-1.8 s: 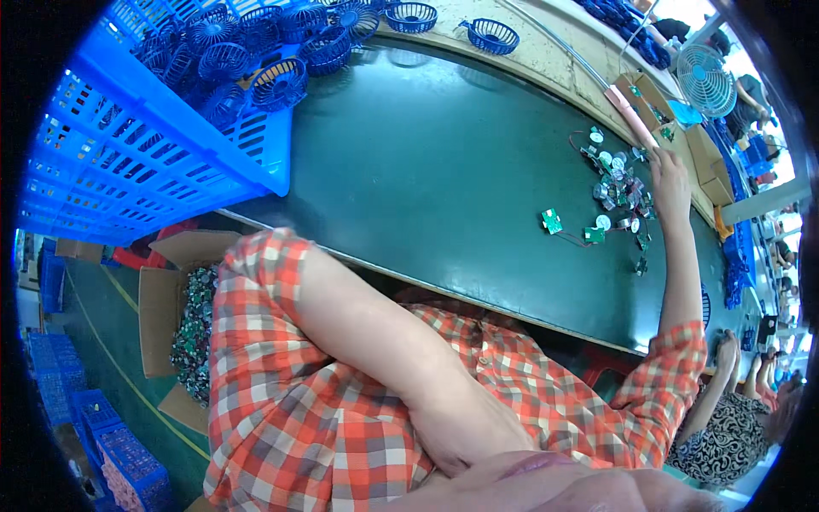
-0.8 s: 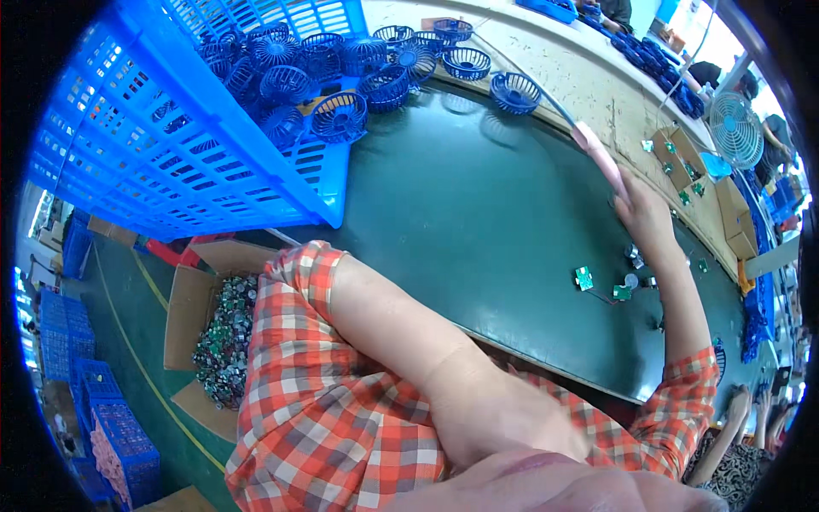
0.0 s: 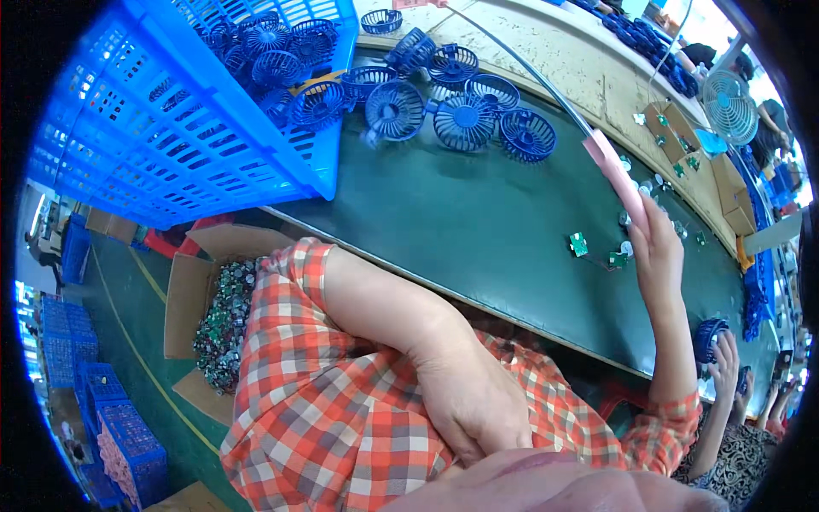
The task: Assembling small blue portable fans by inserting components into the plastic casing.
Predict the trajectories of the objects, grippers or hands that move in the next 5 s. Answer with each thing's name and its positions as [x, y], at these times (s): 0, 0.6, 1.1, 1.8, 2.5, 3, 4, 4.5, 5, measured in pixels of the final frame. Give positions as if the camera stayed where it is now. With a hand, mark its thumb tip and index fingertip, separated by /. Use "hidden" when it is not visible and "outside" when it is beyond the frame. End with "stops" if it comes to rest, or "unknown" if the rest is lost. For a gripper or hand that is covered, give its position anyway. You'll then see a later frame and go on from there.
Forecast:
metal rake rod with pink handle: [550, 90] [512, 88] [588, 146] [589, 167] [462, 62] [330, 35] [440, 131] [597, 135] [560, 70]
blue plastic fan casing: hidden hidden hidden hidden hidden hidden [477, 237] [477, 237] [485, 192]
blue plastic fan casing: [465, 122] [550, 163] stops
blue plastic fan casing: [394, 111] [382, 119] [434, 174] stops
left hand: [469, 483]/[490, 484] [459, 481]/[483, 487] [478, 503]/[502, 508] [484, 497]/[504, 499] [448, 460]/[465, 466] [441, 468]/[476, 475] [501, 439]/[505, 449] [538, 344]/[547, 341] [555, 245]/[595, 219]
right hand: [635, 226]/[642, 194] [602, 209]/[605, 170] [652, 322]/[667, 287] [632, 354]/[642, 323] [608, 244]/[614, 199] [411, 71]/[395, 43] [620, 289]/[620, 246] [626, 318]/[644, 285] [651, 143]/[656, 132]

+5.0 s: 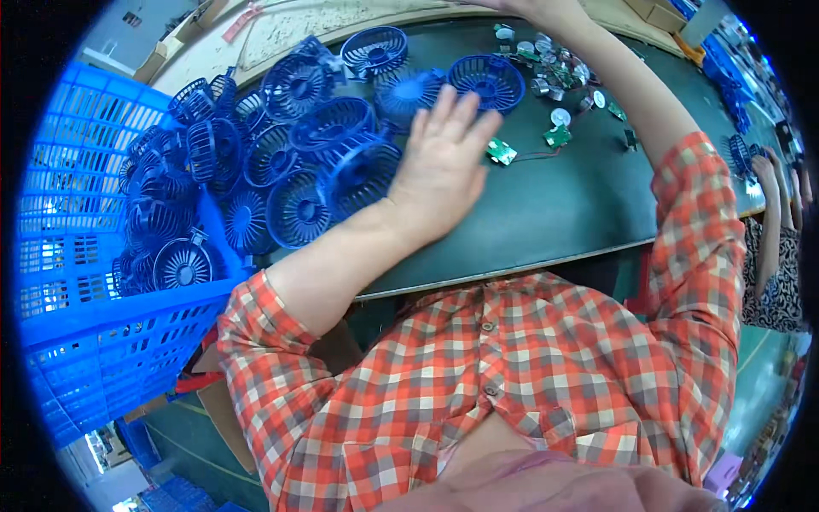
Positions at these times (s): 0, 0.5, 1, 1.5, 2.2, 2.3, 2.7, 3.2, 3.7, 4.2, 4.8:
blue plastic fan casing: [486, 83] [474, 114] [522, 214] [508, 218] [512, 224] [518, 224] [540, 223] [534, 221] [535, 224] [530, 218] [644, 156]
small motor wired to green circuit board: [531, 148] [531, 148] [531, 148] [546, 137] [586, 153] [588, 153] [582, 158] [515, 197] [520, 204] [512, 194] hidden
left hand: [474, 166]/[495, 113] [458, 148]/[468, 137] [506, 268]/[533, 260] [464, 206]/[512, 193] [454, 206]/[488, 191] [463, 215]/[497, 198] [479, 228]/[508, 211] [493, 229]/[510, 211] [492, 234]/[511, 219] [493, 233]/[514, 216] [411, 139]/[419, 102]
right hand: outside [599, 182]/[592, 168] [574, 105]/[555, 72] [558, 134]/[553, 117] [610, 163]/[615, 167] [608, 170]/[614, 161] [589, 181]/[594, 160] [560, 236]/[537, 212] [564, 237]/[541, 211] [550, 267]/[543, 213] [629, 191]/[642, 164]

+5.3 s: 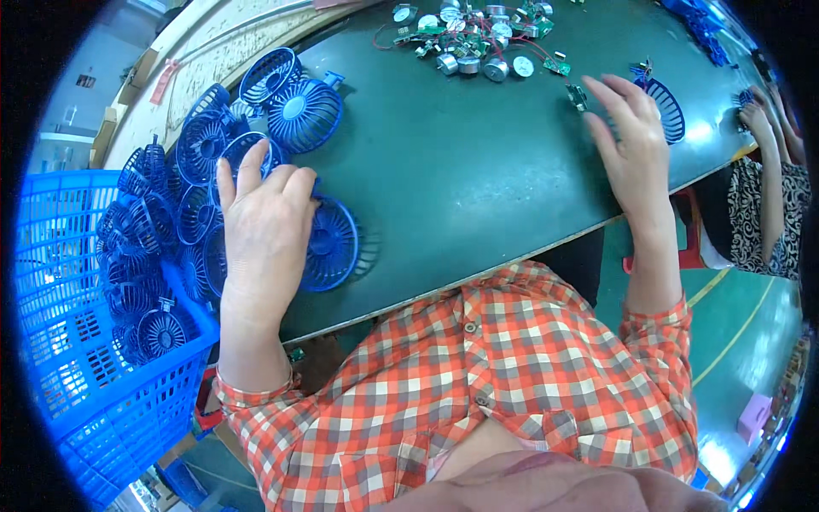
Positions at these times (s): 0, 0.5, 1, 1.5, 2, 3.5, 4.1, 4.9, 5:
blue plastic fan casing: [320, 243] [396, 225] [402, 221] [448, 242] [449, 247] [477, 211] [474, 193] [478, 192] [479, 197]
small motor wired to green circuit board: hidden [538, 29] [547, 76] [546, 74] [551, 77] [476, 124] [489, 123] [508, 121] [512, 120]
left hand: [297, 202]/[307, 176] [362, 195]/[365, 170] [353, 214]/[373, 178] [400, 237]/[406, 208] [403, 241]/[406, 215] [443, 196]/[451, 165] [441, 166]/[451, 142] [446, 177]/[451, 147] [446, 180]/[450, 149]
right hand: [596, 113]/[592, 78] [546, 25]/[547, 24] [590, 47]/[580, 41] [597, 54]/[588, 47] [579, 55]/[574, 52] [494, 121]/[478, 111] [508, 143]/[487, 134] [522, 127]/[508, 110] [524, 124]/[513, 108]

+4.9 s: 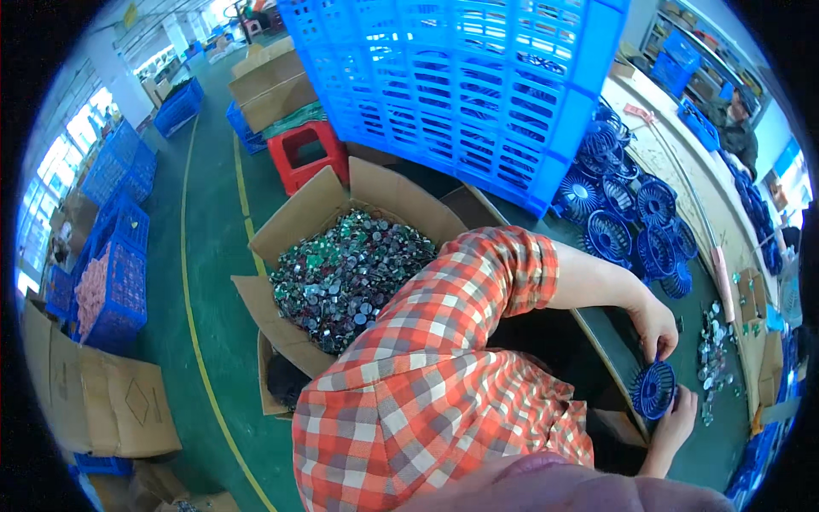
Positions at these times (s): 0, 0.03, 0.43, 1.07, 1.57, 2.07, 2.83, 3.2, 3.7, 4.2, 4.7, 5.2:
blue plastic fan casing: [655, 252] [655, 252] [655, 252] hidden hidden hidden [707, 283] [696, 372] [675, 364] [674, 375] [676, 381] [671, 384]
small motor wired to green circuit board: [676, 388] [675, 390] [660, 388] [657, 367] [651, 381] [654, 377] hidden hidden hidden hidden hidden hidden
left hand: [645, 368]/[654, 363] [643, 369]/[654, 363] [641, 372]/[651, 363] [638, 364]/[651, 356] [635, 363]/[651, 359] [644, 368]/[652, 360] [688, 314]/[686, 306] [655, 384]/[660, 371] [652, 382]/[661, 361] [664, 368]/[677, 368] [651, 387]/[666, 374] [645, 384]/[656, 376]
right hand: [675, 396]/[681, 385] [675, 397]/[680, 387] [661, 400]/[669, 392] [654, 400]/[662, 383] [641, 403]/[654, 389] [623, 421]/[648, 393] [705, 417]/[714, 409] unknown

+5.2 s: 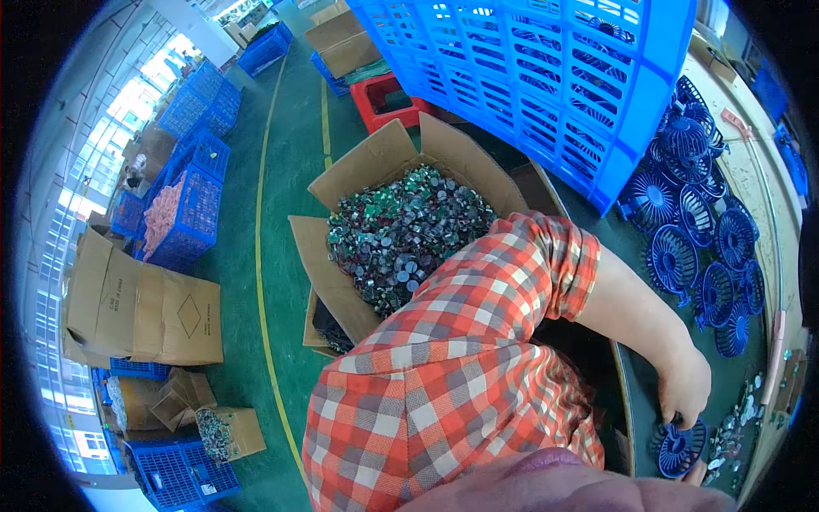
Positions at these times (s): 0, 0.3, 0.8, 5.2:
right hand: [685, 462]/[688, 463] [688, 459]/[694, 451] [688, 467]/[694, 462] [748, 434]/[756, 421]

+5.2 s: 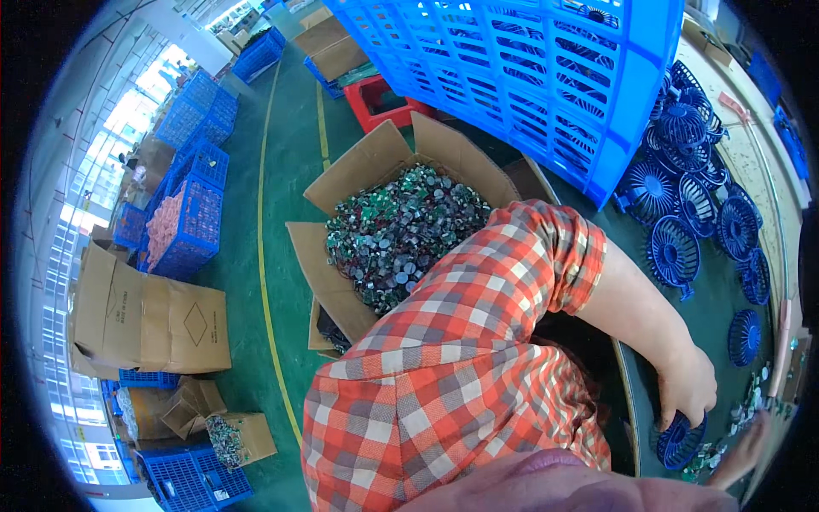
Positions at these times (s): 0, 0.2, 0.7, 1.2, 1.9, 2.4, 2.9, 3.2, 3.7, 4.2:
blue plastic fan casing: [681, 439] [678, 443] [687, 435] [670, 457] [669, 435] [676, 432] [677, 435] [675, 428] [683, 432] [687, 424]
small motor wired to green circuit board: hidden hidden hidden hidden [694, 435] [694, 444] [684, 422] hidden hidden hidden
left hand: [660, 434]/[685, 424] [657, 434]/[679, 423] [666, 430]/[688, 417] [652, 442]/[674, 436] [651, 412]/[678, 412] [663, 402]/[676, 405] [668, 405]/[677, 409] [665, 400]/[669, 404] [678, 409]/[683, 409] [686, 408]/[693, 406]
right hand: [756, 426]/[764, 412] [713, 439]/[720, 427] [733, 426]/[743, 411] unknown

